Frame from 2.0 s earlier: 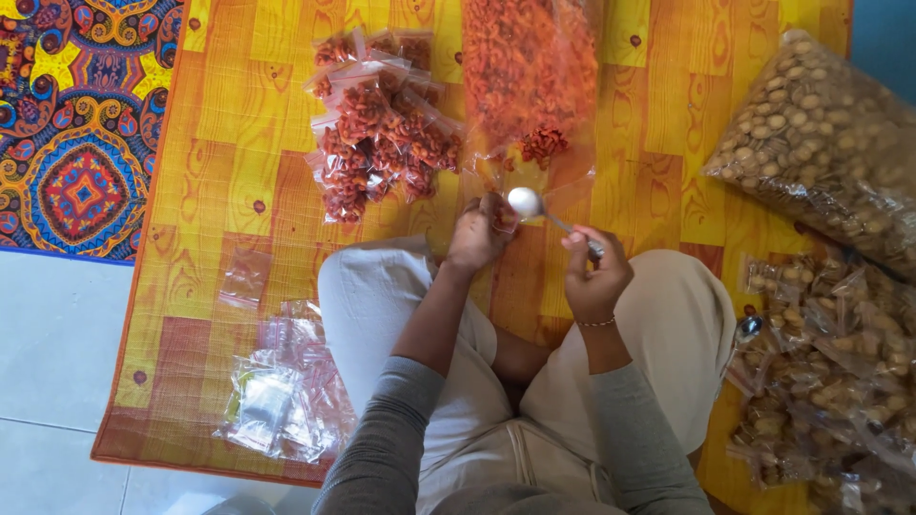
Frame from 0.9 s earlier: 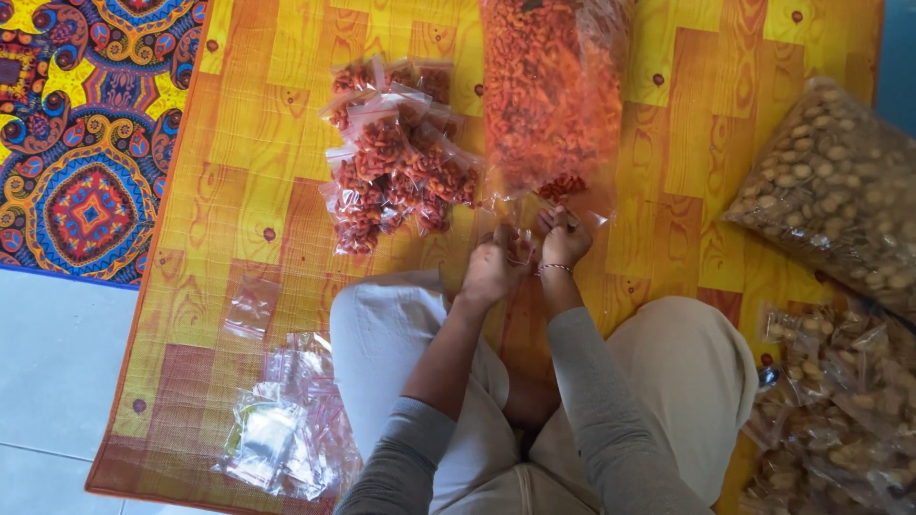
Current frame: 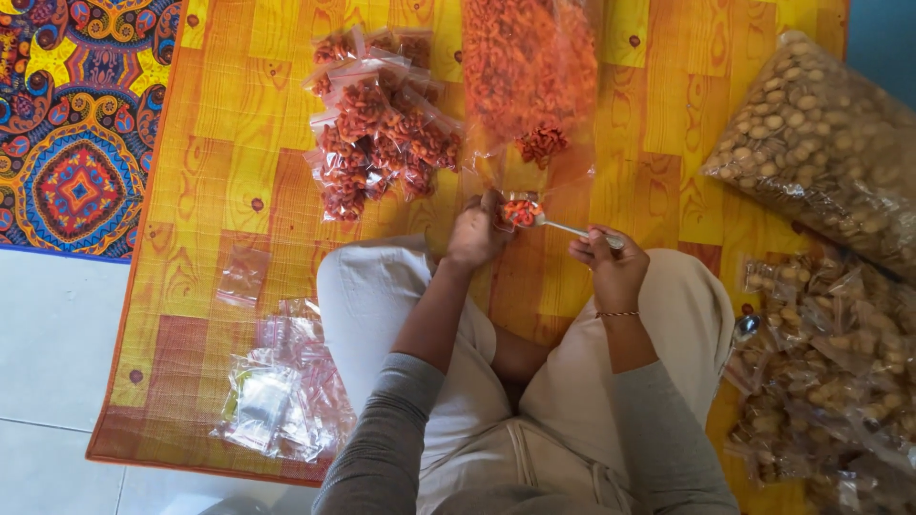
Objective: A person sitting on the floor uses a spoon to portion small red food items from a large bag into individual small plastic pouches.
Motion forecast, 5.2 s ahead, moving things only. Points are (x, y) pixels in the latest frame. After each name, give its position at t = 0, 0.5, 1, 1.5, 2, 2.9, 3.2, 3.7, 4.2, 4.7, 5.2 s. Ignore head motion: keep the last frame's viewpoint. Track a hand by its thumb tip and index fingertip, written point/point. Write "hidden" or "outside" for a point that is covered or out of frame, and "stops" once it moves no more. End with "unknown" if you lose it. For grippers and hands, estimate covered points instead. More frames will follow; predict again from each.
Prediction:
metal spoon: (555, 225) (536, 232) (548, 196) (542, 173) (543, 179) (536, 215) (516, 207) stops
small clear zip pouch of red snacks: (502, 215) (505, 220) (500, 216) (504, 213) (501, 211) (496, 218) (502, 227) (523, 241) (527, 241) stops
left hand: (513, 231)/(502, 205) (514, 232)/(504, 206) (513, 232)/(500, 206) (515, 232)/(503, 205) (514, 222)/(501, 202) (520, 227)/(499, 208) (521, 244)/(502, 219) (539, 263)/(533, 244) (537, 256)/(534, 257) (539, 244)/(541, 227) (537, 248)/(536, 237)
right hand: (596, 231)/(593, 228) (550, 244)/(548, 235) (566, 200)/(569, 198) (560, 178)/(559, 179) (577, 191)/(576, 190) (548, 233)/(551, 230) (514, 245)/(519, 224) (549, 230)/(542, 234) (545, 234)/(553, 206) (546, 231)/(544, 227) (539, 233)/(538, 230)

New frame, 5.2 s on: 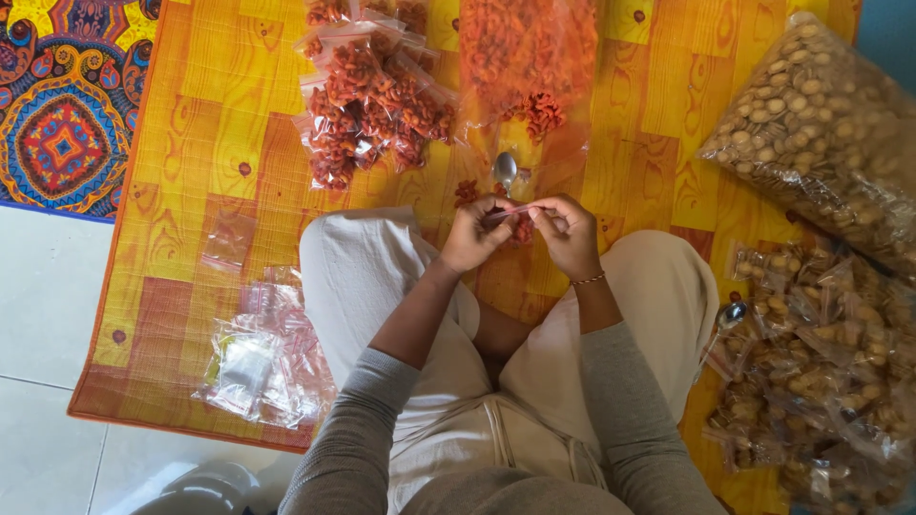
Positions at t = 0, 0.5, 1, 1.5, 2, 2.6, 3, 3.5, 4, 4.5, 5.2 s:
small clear zip pouch of red snacks: (521, 225) (515, 222) (520, 232) (519, 242) (537, 222) (526, 228) (525, 228) (528, 222) (515, 251) (525, 240) (519, 225)
left hand: (528, 226)/(528, 214) (517, 220)/(519, 215) (520, 215)/(524, 212) (524, 216)/(528, 216) (519, 212)/(523, 212) (521, 217)/(522, 217) (526, 213)/(523, 213) (516, 204)/(512, 210) (532, 222)/(541, 231) (527, 211)/(528, 222) (508, 196)/(498, 190)
right hand: (531, 211)/(530, 207) (527, 210)/(526, 208) (532, 209)/(529, 208) (532, 210)/(531, 212) (562, 202)/(560, 203) (534, 215)/(532, 214) (532, 215)/(533, 218) (541, 211)/(549, 221) (533, 234)/(515, 206) (529, 223)/(533, 213) (509, 230)/(519, 221)

